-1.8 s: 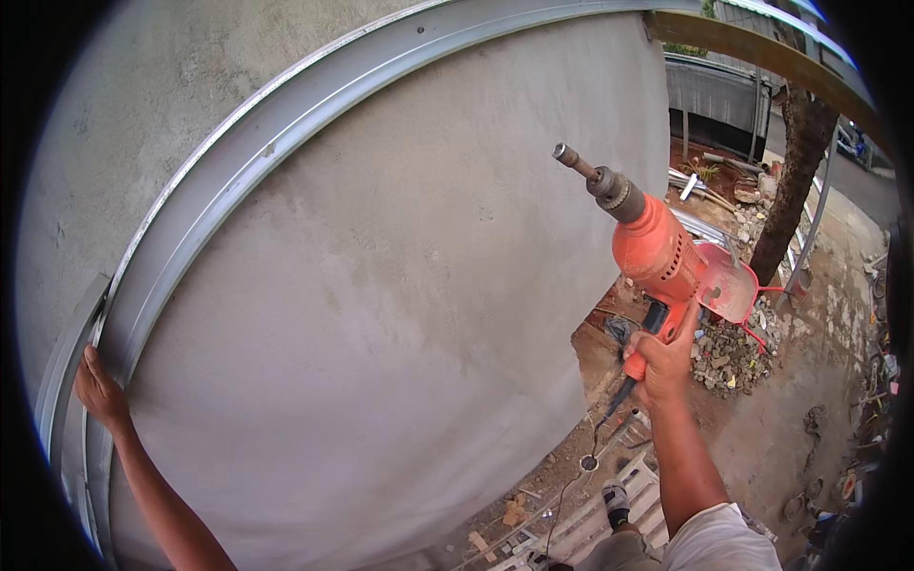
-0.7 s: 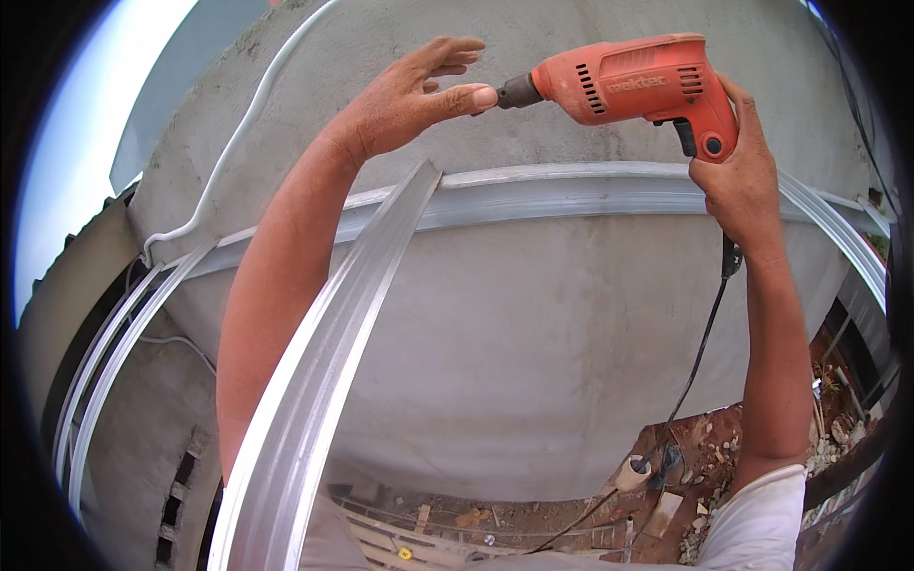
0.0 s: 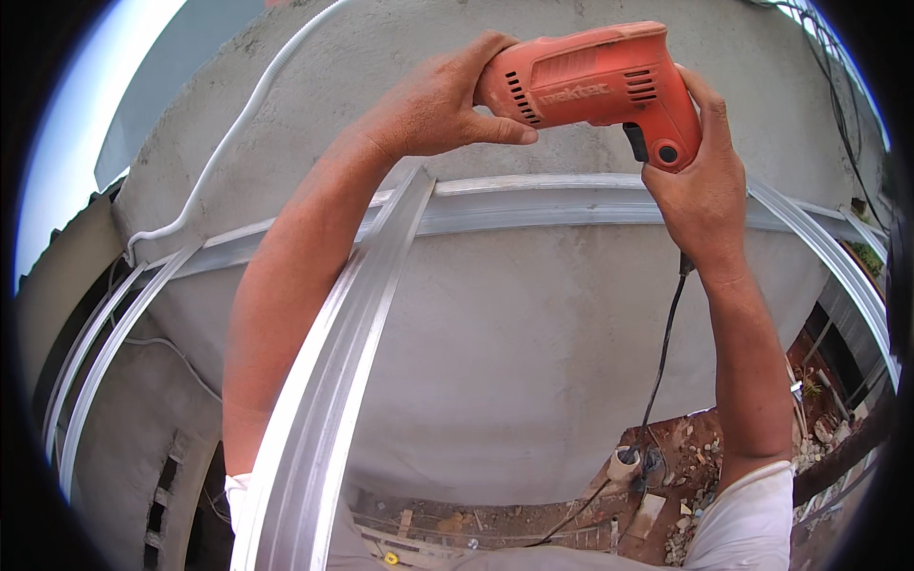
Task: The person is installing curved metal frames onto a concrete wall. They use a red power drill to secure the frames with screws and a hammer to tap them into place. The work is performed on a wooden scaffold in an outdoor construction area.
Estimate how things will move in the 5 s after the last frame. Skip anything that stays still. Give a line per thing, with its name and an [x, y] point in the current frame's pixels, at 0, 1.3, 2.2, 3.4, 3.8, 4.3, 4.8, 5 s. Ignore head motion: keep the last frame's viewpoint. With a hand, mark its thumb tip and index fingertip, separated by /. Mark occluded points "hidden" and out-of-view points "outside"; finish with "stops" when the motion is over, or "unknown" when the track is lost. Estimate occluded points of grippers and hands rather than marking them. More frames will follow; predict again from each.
red power drill: [593, 83] [807, 426] [814, 264] [789, 117] [780, 122] [762, 113] [758, 120] [756, 123]
left hand: [544, 149]/[520, 52] [543, 210]/[524, 159] [560, 226]/[543, 176] [542, 225]/[532, 172] [543, 225]/[533, 172] [643, 214]/[618, 147] [779, 104]/[771, 72] [773, 104]/[765, 76]
right hand: [662, 156]/[682, 75] [775, 432]/[817, 415] [794, 354]/[834, 320] [826, 113]/[815, 69] [812, 113]/[800, 75] [807, 95]/[773, 58] [799, 84]/[771, 65] [800, 90]/[766, 63]

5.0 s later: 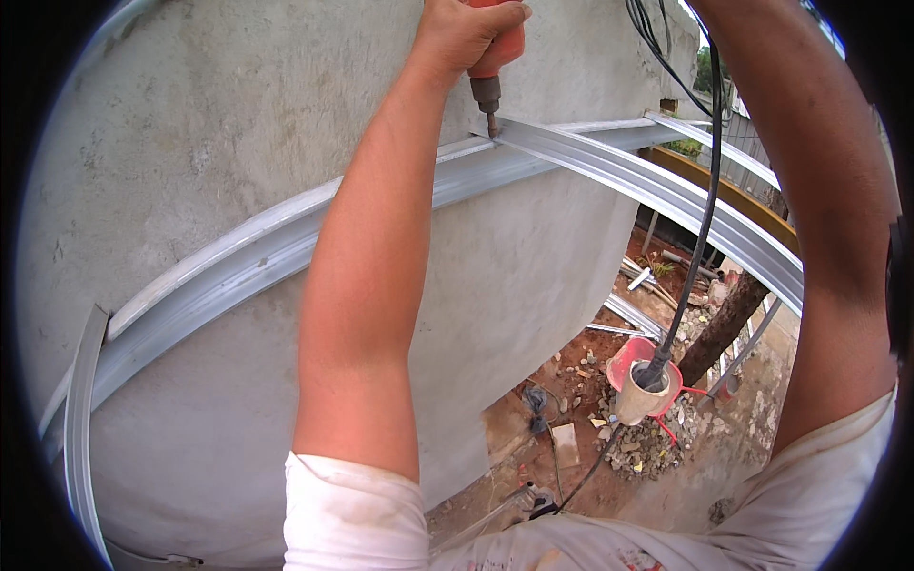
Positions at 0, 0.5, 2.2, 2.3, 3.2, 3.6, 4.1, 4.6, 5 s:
red power drill: [497, 40] [495, 43] [637, 94] [629, 125] [540, 347] [585, 362] [508, 446] [507, 478] [512, 494]
left hand: [525, 5]/outside [518, 3]/outside [583, 83]/outside [595, 100]/outside [293, 304]/[321, 287] [420, 517]/[428, 524] [506, 463]/[502, 435] [501, 470]/[509, 458] [514, 482]/[518, 477]
right hand: outside outside [608, 169]/[656, 139] [606, 200]/[646, 172] [546, 399]/[553, 379] [587, 408]/[592, 393] [520, 482]/[532, 463] [530, 446]/[504, 455] [499, 474]/[492, 479]

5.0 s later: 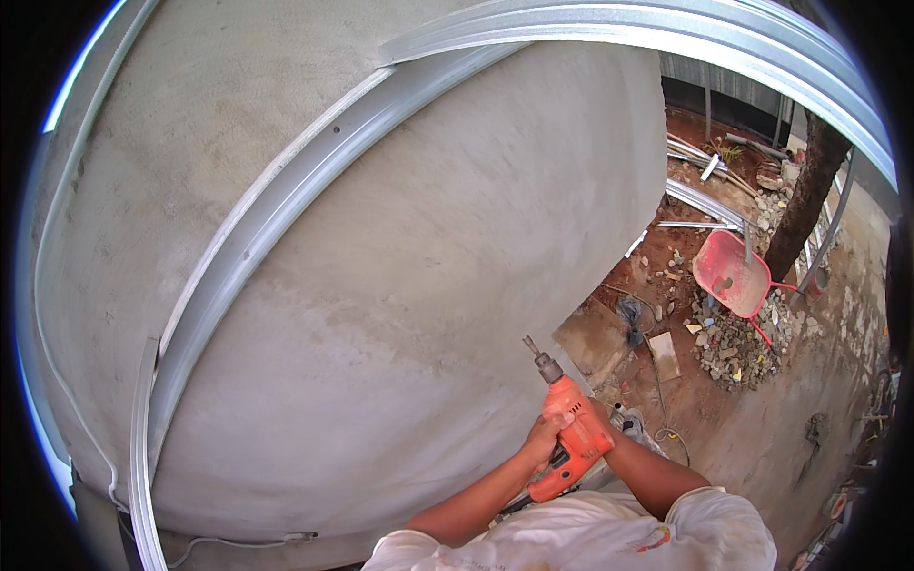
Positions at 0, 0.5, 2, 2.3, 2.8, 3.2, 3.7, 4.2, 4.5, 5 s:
red power drill: [576, 425] [550, 436] [621, 321] [662, 221] [711, 30] outside outside outside outside outside
left hand: [568, 415]/[577, 408] [539, 427]/[554, 418] [611, 318]/[616, 298] [672, 228]/[668, 209] outside outside outside outside outside outside
right hand: [566, 402]/[561, 408] [649, 499]/[650, 493] [616, 415]/[649, 364] [637, 302]/[675, 266] [721, 115]/[743, 78] unknown

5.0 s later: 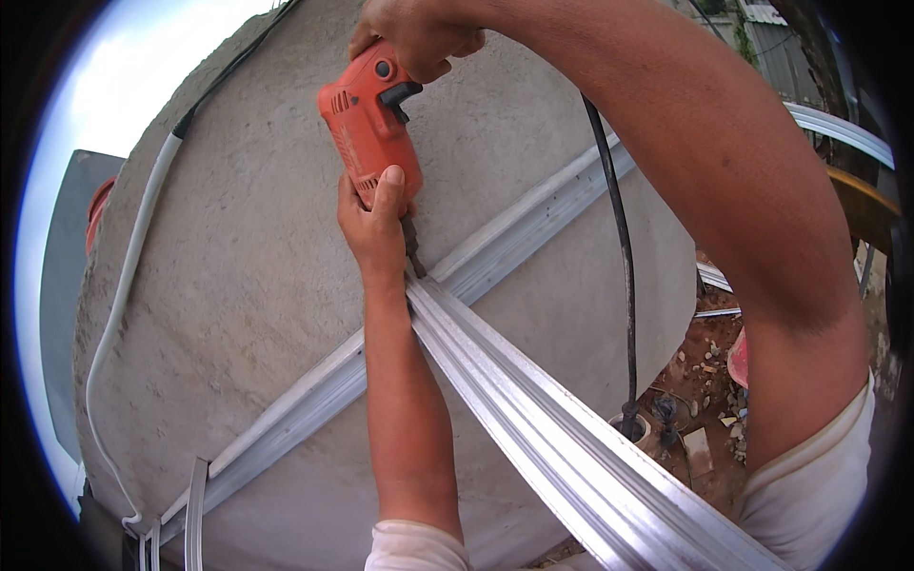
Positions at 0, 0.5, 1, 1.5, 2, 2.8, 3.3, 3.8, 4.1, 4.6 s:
red power drill: [371, 128] [380, 120] [367, 123] [357, 122] [403, 111] [730, 249] [640, 435] [545, 506] [522, 557] outside
left hand: [391, 171]/[377, 166] [423, 140]/[377, 145] [410, 144]/[367, 154] [398, 139]/[358, 143] [363, 216]/[352, 140] [310, 295]/[316, 238] [591, 483]/[573, 441] [549, 513]/[534, 496] [527, 561]/[516, 540] outside/[514, 566]
right hand: [423, 74]/[406, 57] [437, 101]/[431, 69] [417, 95]/[421, 74] [409, 99]/[414, 69] [461, 70]/[485, 48] [750, 312]/[738, 306] [642, 470]/[630, 474] [570, 524]/[575, 515] [571, 249]/[574, 238] [428, 214]/[442, 191]

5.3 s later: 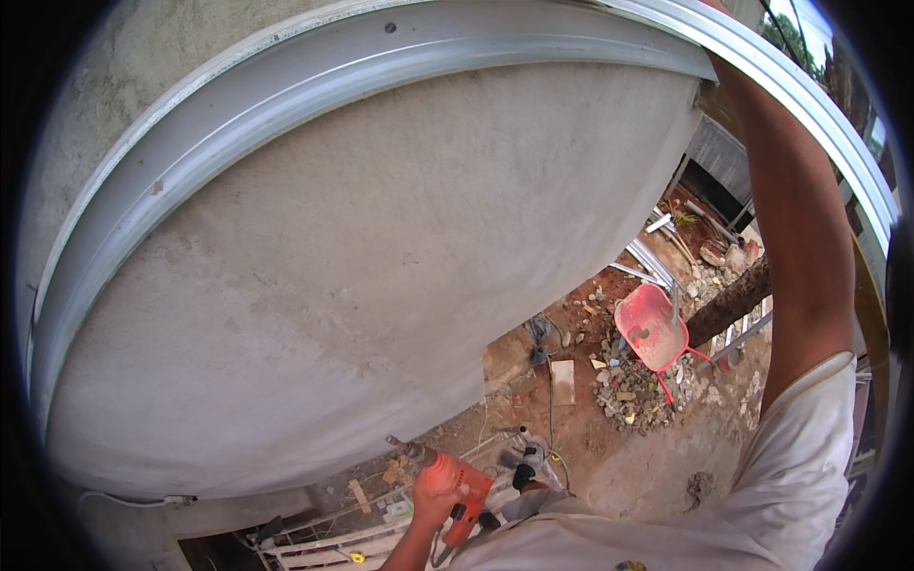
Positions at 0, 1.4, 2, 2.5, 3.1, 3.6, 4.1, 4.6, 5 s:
red power drill: [460, 487] [464, 473] [593, 321] [761, 186] outside hidden hidden hidden hidden
left hand: [466, 486]/[450, 466] [468, 475]/[454, 453] [614, 338]/[596, 289] [616, 59]/[619, 60] outside outside outside outside outside
right hand: outside outside [557, 407]/[603, 350] [737, 247]/[766, 228] unknown

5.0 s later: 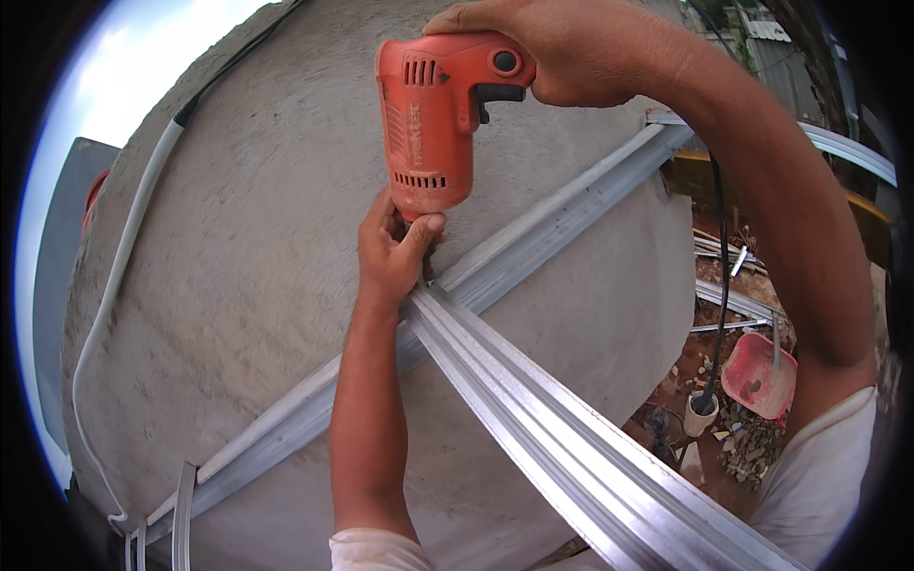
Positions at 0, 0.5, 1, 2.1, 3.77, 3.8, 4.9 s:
red power drill: [430, 117] [390, 122] [433, 120] [409, 117] [393, 128] [395, 128] [387, 131]
left hand: [442, 215]/[429, 196] [409, 217]/[416, 193] [422, 210]/[435, 194] [395, 204]/[424, 186] [405, 226]/[408, 181] [407, 226]/[410, 181] [380, 225]/[418, 199]
right hand: [536, 80]/[459, 47] [492, 107]/[409, 46] [527, 107]/[474, 50] [496, 93]/[452, 36] [480, 113]/[413, 51] [479, 115]/[409, 51] [482, 99]/[405, 47]

